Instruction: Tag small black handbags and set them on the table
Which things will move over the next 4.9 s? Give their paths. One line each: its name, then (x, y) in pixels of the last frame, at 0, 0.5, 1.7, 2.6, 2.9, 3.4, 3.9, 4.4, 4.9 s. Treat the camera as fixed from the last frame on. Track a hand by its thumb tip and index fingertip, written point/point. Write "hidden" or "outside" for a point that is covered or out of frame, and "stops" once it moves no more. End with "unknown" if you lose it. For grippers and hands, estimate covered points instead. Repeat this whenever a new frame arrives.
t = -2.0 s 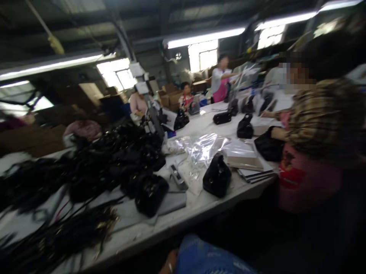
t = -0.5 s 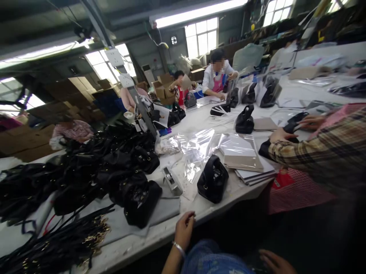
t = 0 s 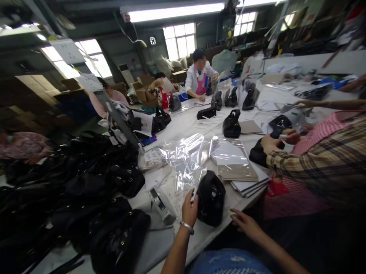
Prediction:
small black handbag: (210, 199) (208, 195) (207, 188) (210, 191) stops
left hand: (197, 195)/(195, 188) (208, 180)/(212, 184) (200, 183)/(200, 177) (208, 208)/(204, 202) (198, 205)/(197, 198) (178, 219)/(179, 216) (186, 219)/(178, 215) (182, 218)/(184, 222) (186, 208)/(199, 212)
right hand: (232, 215)/(227, 209) (227, 189)/(224, 188) (215, 183)/(212, 184) (218, 188)/(219, 188) (218, 196)/(215, 193) (226, 203)/(221, 197) (212, 220)/(210, 225) (191, 229)/(183, 213) (193, 209)/(193, 212)

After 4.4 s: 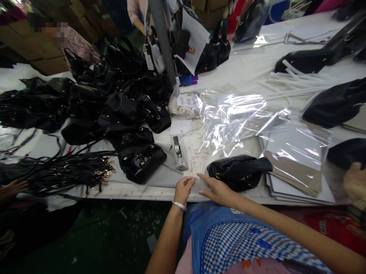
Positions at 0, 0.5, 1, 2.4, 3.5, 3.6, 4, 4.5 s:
white hang tag with string: hidden (219, 186) (249, 195) (225, 183) (234, 198) (236, 198) (226, 198) (223, 199)
left hand: (195, 178)/(195, 180) (206, 178)/(217, 186) (228, 194)/(225, 197) (217, 179)/(218, 175) (217, 174)/(218, 177) (220, 178)/(219, 179) (228, 190)/(224, 191) (227, 189)/(224, 189)
right hand: (201, 192)/(198, 174) (216, 185)/(212, 185) (246, 211)/(234, 178) (225, 185)/(223, 184) (231, 196)/(229, 183) (233, 197)/(230, 191) (231, 192)/(225, 189) (227, 193)/(225, 189)

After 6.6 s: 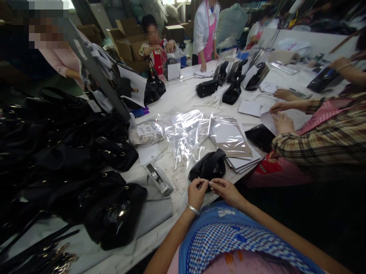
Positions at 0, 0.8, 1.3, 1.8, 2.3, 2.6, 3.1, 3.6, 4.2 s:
white hang tag with string: (209, 185) (209, 184) (208, 185) (209, 184) (204, 186) (205, 183) (198, 183) (199, 187) (214, 185)
left hand: (208, 181)/(209, 183) (208, 182)/(208, 183) (208, 184)/(209, 183) (211, 186)/(212, 183) (208, 185)/(207, 185) (209, 182)/(208, 182) (203, 185)/(194, 173) (207, 184)/(203, 187) (210, 179)/(211, 179)
right hand: (211, 184)/(210, 183) (211, 184)/(210, 183) (210, 183)/(210, 183) (211, 183)/(211, 183) (204, 192)/(201, 190) (206, 190)/(204, 189) (214, 192)/(205, 187) (218, 201)/(206, 188) (216, 192)/(207, 181)

